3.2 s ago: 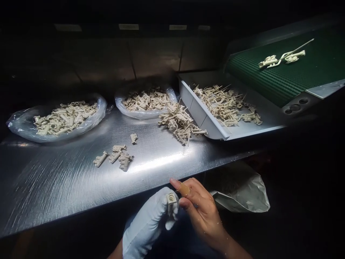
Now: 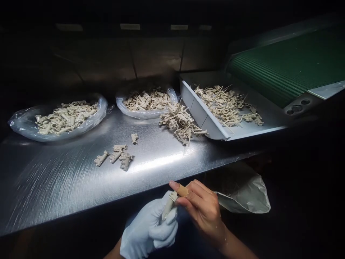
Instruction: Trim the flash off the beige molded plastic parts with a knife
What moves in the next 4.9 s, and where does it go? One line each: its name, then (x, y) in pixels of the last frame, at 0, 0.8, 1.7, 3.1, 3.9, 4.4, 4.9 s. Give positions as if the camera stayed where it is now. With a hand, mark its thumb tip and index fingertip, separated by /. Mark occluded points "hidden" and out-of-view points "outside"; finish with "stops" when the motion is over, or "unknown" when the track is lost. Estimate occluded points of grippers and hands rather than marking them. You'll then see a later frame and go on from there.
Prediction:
white-handled trimming knife: hidden (247, 186) (187, 196) hidden hidden (190, 202) (192, 197)
beige molded plastic part: hidden (167, 199) (162, 203) (161, 200) (162, 205) (162, 205) (163, 202)
right hand: (179, 200)/(170, 180) (186, 193)/(188, 203) (184, 193)/(187, 198) (185, 196)/(174, 186) (178, 201)/(180, 198) (179, 202)/(184, 205) (176, 197)/(183, 199)

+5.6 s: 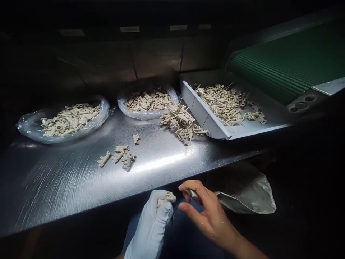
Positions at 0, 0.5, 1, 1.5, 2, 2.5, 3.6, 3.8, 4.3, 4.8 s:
white-handled trimming knife: (194, 194) (198, 193) hidden hidden hidden hidden (195, 199) (194, 201) (192, 196) (204, 189)
beige molded plastic part: (167, 199) (171, 198) (165, 197) (166, 197) (167, 199) (168, 199) (169, 203) (169, 206) (170, 199) (166, 195)
left hand: (168, 198)/(174, 204) (172, 195)/(170, 203) (169, 196)/(172, 199) (170, 196)/(173, 204) (173, 198)/(174, 207) (174, 197)/(173, 209) (168, 200)/(175, 212) (168, 201)/(176, 212) (170, 198)/(175, 206) (173, 195)/(169, 202)
right hand: (180, 203)/(178, 191) (182, 196)/(181, 190) (180, 200)/(172, 178) (178, 200)/(170, 184) (179, 203)/(171, 185) (180, 205)/(169, 189) (183, 196)/(183, 201) (181, 200)/(183, 206) (179, 196)/(178, 189) (189, 189)/(178, 173)

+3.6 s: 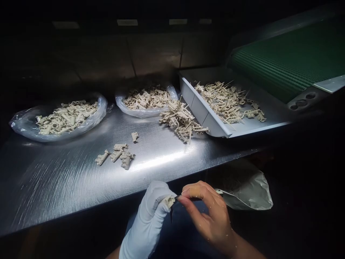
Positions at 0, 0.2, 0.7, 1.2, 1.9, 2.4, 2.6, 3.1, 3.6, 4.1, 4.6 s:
white-handled trimming knife: (195, 197) (194, 199) (193, 195) (205, 187) (217, 190) (217, 164) (217, 157) (217, 145) (207, 165) (192, 194) hidden
beige molded plastic part: (169, 201) (169, 204) (170, 198) (166, 194) (166, 199) (164, 189) hidden hidden hidden hidden hidden
beige molded plastic part: hidden hidden hidden hidden hidden hidden hidden hidden hidden (175, 191) (187, 209)
beige plastic runner with attached part: hidden hidden hidden hidden hidden hidden hidden hidden (182, 139) (155, 163) (177, 174)
left hand: (168, 199)/(175, 210) (168, 199)/(176, 210) (170, 196)/(175, 204) (173, 193)/(169, 200) (173, 197)/(169, 206) (176, 192)/(168, 190) (168, 179)/(164, 190) (160, 177)/(159, 192) (162, 176)/(161, 187) (169, 175)/(172, 183) (183, 188)/(187, 192)
right hand: (183, 194)/(184, 199) (181, 198)/(183, 205) (180, 194)/(178, 187) (189, 187)/(179, 171) (190, 195)/(183, 198) (169, 186)/(165, 179) (158, 118)/(157, 105) (183, 136)/(186, 134) (178, 137)/(181, 140) (169, 193)/(168, 190) (183, 182)/(188, 199)

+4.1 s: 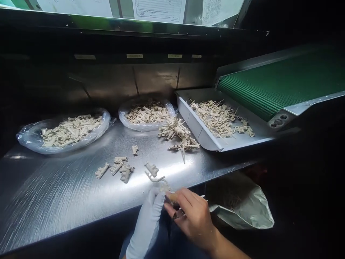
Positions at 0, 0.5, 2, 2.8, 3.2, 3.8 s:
white-handled trimming knife: (189, 206) hidden (203, 205) hidden hidden hidden
beige molded plastic part: (174, 204) (185, 222) (180, 202) (174, 203) (175, 204) (181, 208)
beige plastic runner with attached part: (155, 175) (175, 187) hidden hidden hidden hidden
left hand: (167, 187)/(170, 196) (181, 201)/(185, 206) (175, 194)/(182, 204) (181, 193)/(179, 214) (179, 197)/(177, 215) (185, 204)/(184, 225)
right hand: (168, 204)/(166, 202) (180, 195)/(185, 212) (196, 197)/(192, 191) (180, 211)/(174, 189) (178, 214)/(174, 186) (186, 211)/(179, 188)

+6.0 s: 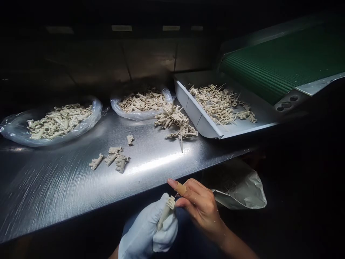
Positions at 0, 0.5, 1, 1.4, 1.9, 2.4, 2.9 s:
beige molded plastic part: (166, 212) (167, 211) (165, 199) (162, 201) (163, 204) (165, 202) (161, 205)
left hand: (170, 196)/(171, 204) (176, 202)/(164, 227) (165, 186)/(169, 217) (164, 198)/(167, 209) (165, 202)/(166, 214) (166, 201)/(169, 210) (162, 202)/(167, 211)
right hand: (177, 203)/(167, 180) (176, 203)/(166, 185) (179, 198)/(167, 186) (178, 204)/(173, 198) (177, 202)/(182, 203) (175, 197)/(181, 199) (177, 203)/(182, 200)

